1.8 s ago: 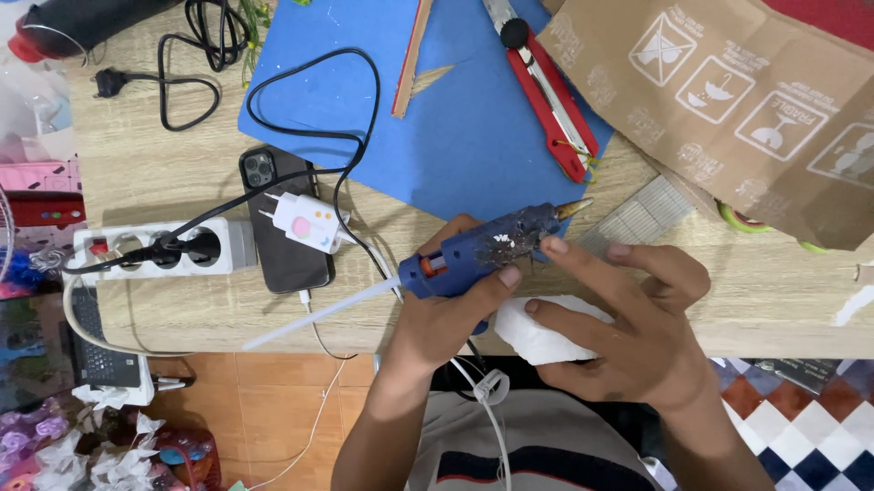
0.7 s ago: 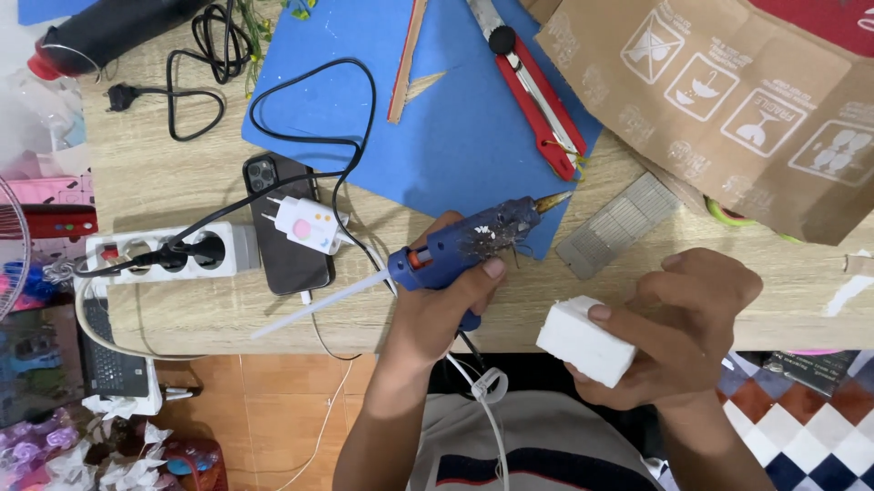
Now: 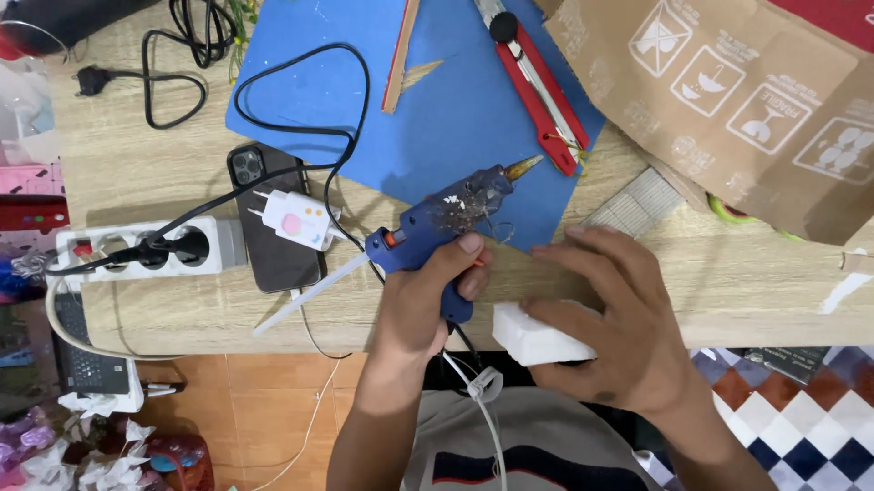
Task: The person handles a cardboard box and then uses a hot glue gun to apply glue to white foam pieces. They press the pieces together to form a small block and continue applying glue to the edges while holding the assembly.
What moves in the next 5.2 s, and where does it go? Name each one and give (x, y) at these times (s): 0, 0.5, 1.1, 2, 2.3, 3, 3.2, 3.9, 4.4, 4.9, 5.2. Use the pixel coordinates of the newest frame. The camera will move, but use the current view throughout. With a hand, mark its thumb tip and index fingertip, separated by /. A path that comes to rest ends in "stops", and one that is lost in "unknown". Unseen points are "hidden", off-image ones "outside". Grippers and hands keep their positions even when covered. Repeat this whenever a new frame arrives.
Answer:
blue hot glue gun: (442, 220) (442, 215) (450, 217) (449, 219) (451, 219) (465, 225) stops
white foam block: (544, 333) (522, 324) (528, 338) (627, 354) (659, 327) (659, 317) (646, 338) (633, 345) (631, 344) (619, 349) (616, 351)
left hand: (472, 236)/(481, 260) (471, 231)/(469, 259) (483, 233)/(493, 210) (498, 240)/(484, 218) (505, 247)/(486, 220) (510, 259)/(489, 243) (506, 261)/(491, 241) (494, 264)/(477, 243) (507, 262)/(491, 243) stops
right hand: (525, 359)/(534, 309) (491, 342)/(515, 302) (503, 354)/(520, 319) (639, 385)/(584, 338) (691, 325)/(615, 329) (709, 314)/(622, 307) (680, 328)/(607, 341) (668, 364)/(594, 349) (666, 364)/(589, 343) (645, 369)/(579, 345) (642, 369)/(582, 350)

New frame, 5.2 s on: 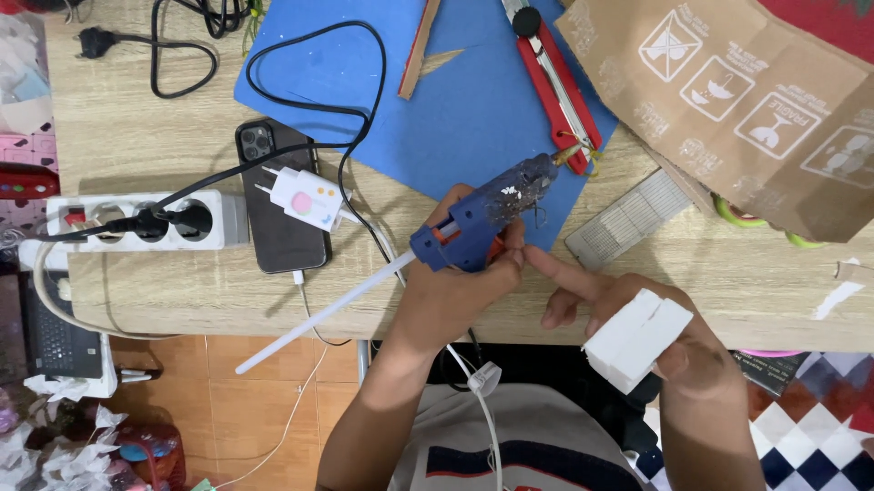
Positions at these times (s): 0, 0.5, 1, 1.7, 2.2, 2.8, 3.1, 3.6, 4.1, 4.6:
blue hot glue gun: (485, 214) (488, 215) (487, 217) (513, 225) (504, 221) (493, 243) (497, 236) (493, 237) (506, 224) (500, 219)
white foam block: (636, 340) (626, 343) (639, 334) (663, 326) (675, 297) (553, 247) (517, 262) (479, 248) stops
left hand: (518, 255)/(509, 231) (518, 259)/(509, 232) (510, 264)/(501, 238) (529, 255)/(516, 250) (528, 246)/(512, 242) (520, 271)/(537, 205) (512, 264)/(526, 226) (509, 259)/(493, 252) (516, 251)/(504, 242) (511, 246)/(494, 244)
right hand: (663, 357)/(599, 339) (655, 362)/(586, 352) (672, 355)/(595, 333) (692, 352)/(612, 329) (701, 314)/(632, 276) (590, 231)/(558, 196) (571, 243)/(555, 164) (520, 236)/(539, 249) (533, 229)/(542, 237) (552, 206)/(558, 227)

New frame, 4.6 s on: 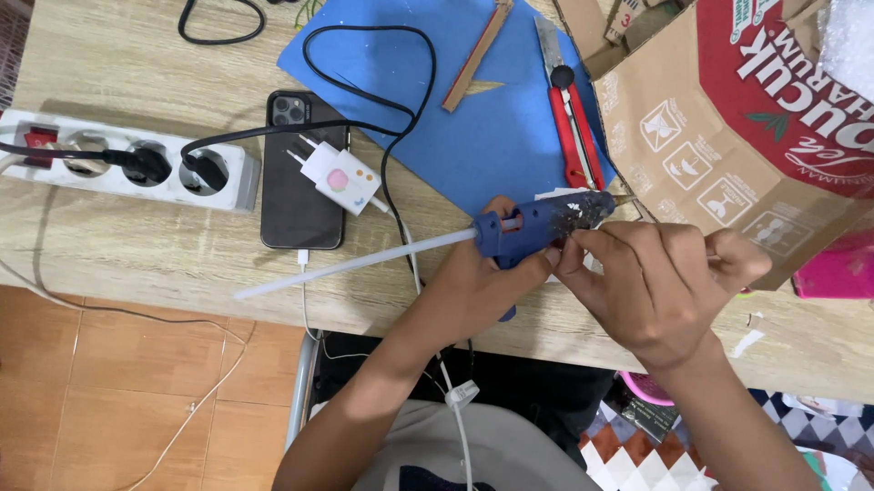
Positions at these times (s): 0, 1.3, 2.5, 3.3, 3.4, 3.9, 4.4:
left hand: (549, 250)/(533, 246) (563, 251)/(535, 249) stops
right hand: (592, 221)/(590, 240) (594, 223)/(602, 264) (604, 207)/(625, 207) (646, 215)/(644, 233) (648, 218)/(643, 230) (608, 216)/(622, 217) (621, 204)/(631, 224)

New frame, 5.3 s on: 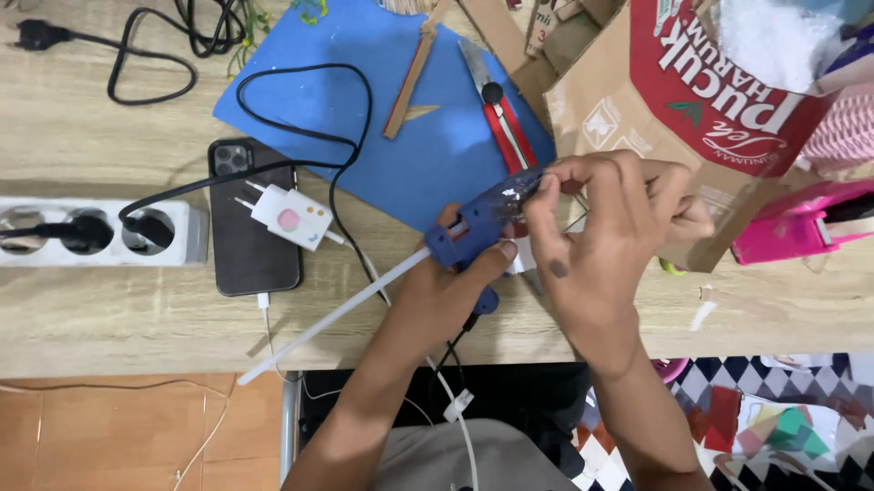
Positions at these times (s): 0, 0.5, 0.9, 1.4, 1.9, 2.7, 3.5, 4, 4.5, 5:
blue hot glue gun: (483, 218) (476, 231) (476, 230) (487, 230) (463, 216) (473, 234) (517, 278) (514, 265) (487, 259) (457, 237)
white foam block: (519, 237) (519, 237) (519, 237) (519, 237) (519, 237) (565, 232) (593, 259) (602, 270) (599, 267) (570, 261)
left hand: (507, 243)/(505, 234) (497, 253)/(508, 228) (500, 252)/(508, 235) (509, 256)/(519, 237) (487, 234)/(509, 225) (499, 256)/(508, 252) (578, 307)/(560, 233) (577, 295)/(560, 212) (544, 281)/(509, 280) (532, 260)/(521, 226)
right hand: (553, 177)/(555, 185) (557, 194)/(557, 186) (541, 189)/(544, 198) (563, 194)/(568, 213) (671, 198)/(662, 233) (499, 249)/(557, 192) (570, 291)/(548, 237) (557, 276)/(584, 193) (546, 299)/(559, 237) (522, 323)/(540, 216)

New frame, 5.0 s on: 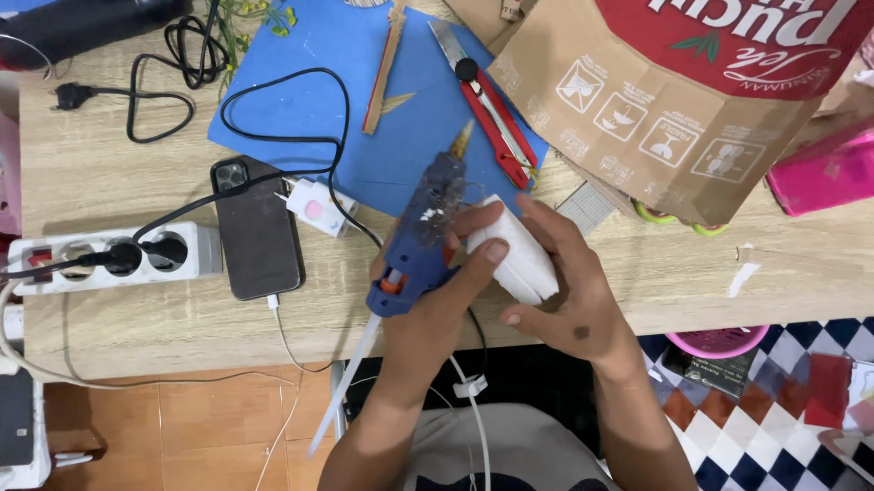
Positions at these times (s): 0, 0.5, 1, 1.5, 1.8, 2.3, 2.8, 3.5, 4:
blue hot glue gun: (419, 235) (414, 225) (421, 226) (421, 229) (430, 230) (446, 227) (465, 258) (507, 320) (521, 353)
white foam block: (513, 251) (514, 263) (514, 259) (513, 270) (516, 272) (534, 261) (563, 258) (510, 230) (590, 219)
left hand: (498, 250)/(487, 215) (489, 235)/(486, 212) (495, 241)/(488, 213) (493, 255)/(455, 254) (506, 258)/(482, 222) (515, 250)/(500, 216) (542, 293)/(504, 260) (534, 324)/(540, 272) (561, 361)/(509, 337)
right hand: (504, 314)/(521, 199) (498, 277)/(516, 229) (507, 270)/(521, 235) (510, 284)/(521, 248) (497, 283)/(522, 232) (517, 267)/(536, 235) (574, 272)/(559, 246) (565, 304)/(522, 214) (553, 256)/(575, 214)

